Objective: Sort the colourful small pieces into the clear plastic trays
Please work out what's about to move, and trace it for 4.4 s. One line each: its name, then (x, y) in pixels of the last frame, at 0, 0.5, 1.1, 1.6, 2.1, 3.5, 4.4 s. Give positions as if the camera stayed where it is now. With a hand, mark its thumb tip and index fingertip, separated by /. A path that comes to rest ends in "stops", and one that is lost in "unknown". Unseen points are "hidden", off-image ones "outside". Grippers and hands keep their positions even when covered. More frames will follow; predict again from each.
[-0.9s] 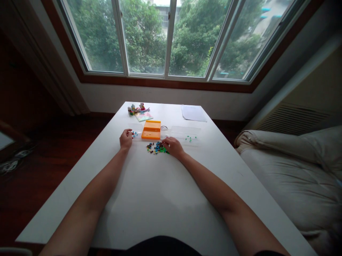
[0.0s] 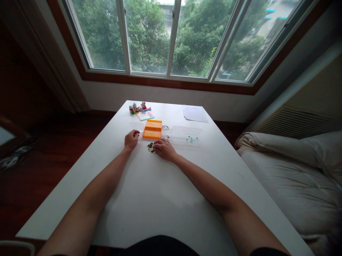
green plastic piece: hidden hidden hidden hidden (170, 148) (178, 139) (190, 138)
small dark bead: hidden hidden (154, 145) (152, 145) (167, 133) hidden hidden
left hand: (138, 134)/(140, 133) (139, 135)/(141, 134) (139, 135)/(141, 134) (140, 136)/(142, 134) (148, 142)/(151, 142) (152, 145)/(155, 145) (152, 145)/(155, 145)
right hand: (155, 149)/(153, 148) (155, 147)/(154, 147) (155, 148)/(154, 147) (154, 148)/(153, 148) (168, 134)/(167, 134) (180, 140)/(181, 140) (176, 147)/(174, 148)

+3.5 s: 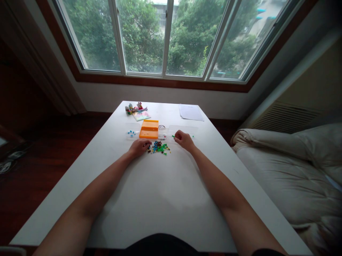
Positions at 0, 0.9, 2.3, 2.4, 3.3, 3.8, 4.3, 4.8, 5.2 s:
green plastic piece: (174, 137) (186, 136) stops
dark red bead: hidden hidden hidden hidden hidden hidden (161, 142) (172, 131) (173, 131)
right hand: (176, 139)/(176, 138) (172, 146)/(171, 146) (168, 148)/(168, 148) (168, 146)/(167, 147) (160, 148)/(157, 144) (161, 146)/(157, 144) (162, 145)/(159, 143) (174, 135)/(171, 132) (175, 135)/(173, 132)

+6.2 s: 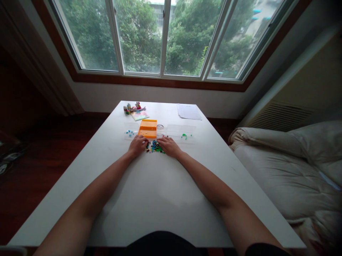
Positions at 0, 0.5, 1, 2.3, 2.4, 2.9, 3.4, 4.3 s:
right hand: (160, 146)/(156, 142) (159, 146)/(155, 143) (159, 145)/(156, 142) (168, 143)/(162, 143) (168, 143)/(162, 143) (167, 144)/(165, 144) (172, 141)/(168, 143) (168, 146)/(165, 145)

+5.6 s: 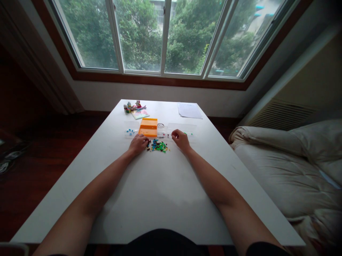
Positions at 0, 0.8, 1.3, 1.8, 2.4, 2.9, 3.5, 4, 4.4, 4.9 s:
small yellow bead: hidden hidden hidden (169, 150) (169, 148) (168, 146) (157, 137) (151, 126) hidden hidden
right hand: (173, 136)/(173, 136) (168, 143)/(166, 143) (170, 142)/(168, 142) (175, 134)/(173, 131) (169, 146)/(172, 146) (172, 148)/(171, 148) (159, 140)/(158, 140) (153, 128)/(150, 127) (160, 137)/(158, 138) (167, 149)/(165, 150)

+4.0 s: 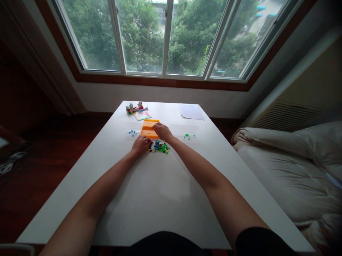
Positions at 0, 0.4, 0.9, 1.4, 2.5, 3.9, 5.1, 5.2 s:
small yellow bead: hidden hidden (168, 149) (171, 149) (155, 128) hidden hidden hidden
small blue bead: hidden hidden hidden hidden (147, 141) (131, 132) hidden hidden
left hand: (150, 142)/(151, 143) (150, 143)/(151, 143) (150, 143)/(152, 143) (150, 143)/(152, 144) (146, 141)/(148, 141) (131, 132)/(131, 132) (141, 137)/(142, 136) (142, 138)/(143, 137)
right hand: (156, 130)/(153, 129) (162, 139)/(160, 140) (170, 151)/(168, 152) (174, 152)/(171, 151) (157, 129)/(155, 130) (171, 143)/(168, 142) (174, 143)/(172, 143) (176, 140)/(174, 140)

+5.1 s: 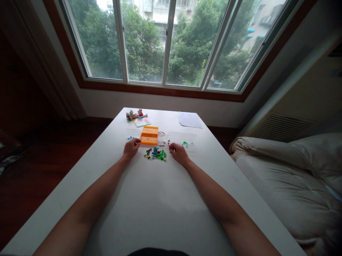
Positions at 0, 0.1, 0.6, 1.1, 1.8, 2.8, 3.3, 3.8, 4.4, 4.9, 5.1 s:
small green bead: hidden hidden hidden hidden hidden hidden hidden hidden (166, 151) (178, 142) (185, 139)
left hand: (139, 144)/(141, 142) (140, 144)/(142, 143) (143, 146)/(145, 146) (143, 146)/(145, 146) (143, 146)/(145, 147) (146, 149)/(147, 149) stops
right hand: (172, 150)/(170, 150) (174, 148)/(172, 147) (171, 149)/(169, 149) (168, 154)/(167, 155) (166, 154)/(165, 155) (169, 151)/(167, 151) (166, 152)/(165, 152) (169, 152)/(167, 151) (167, 153)/(166, 152) (179, 144)/(178, 143) (187, 141)/(185, 139)

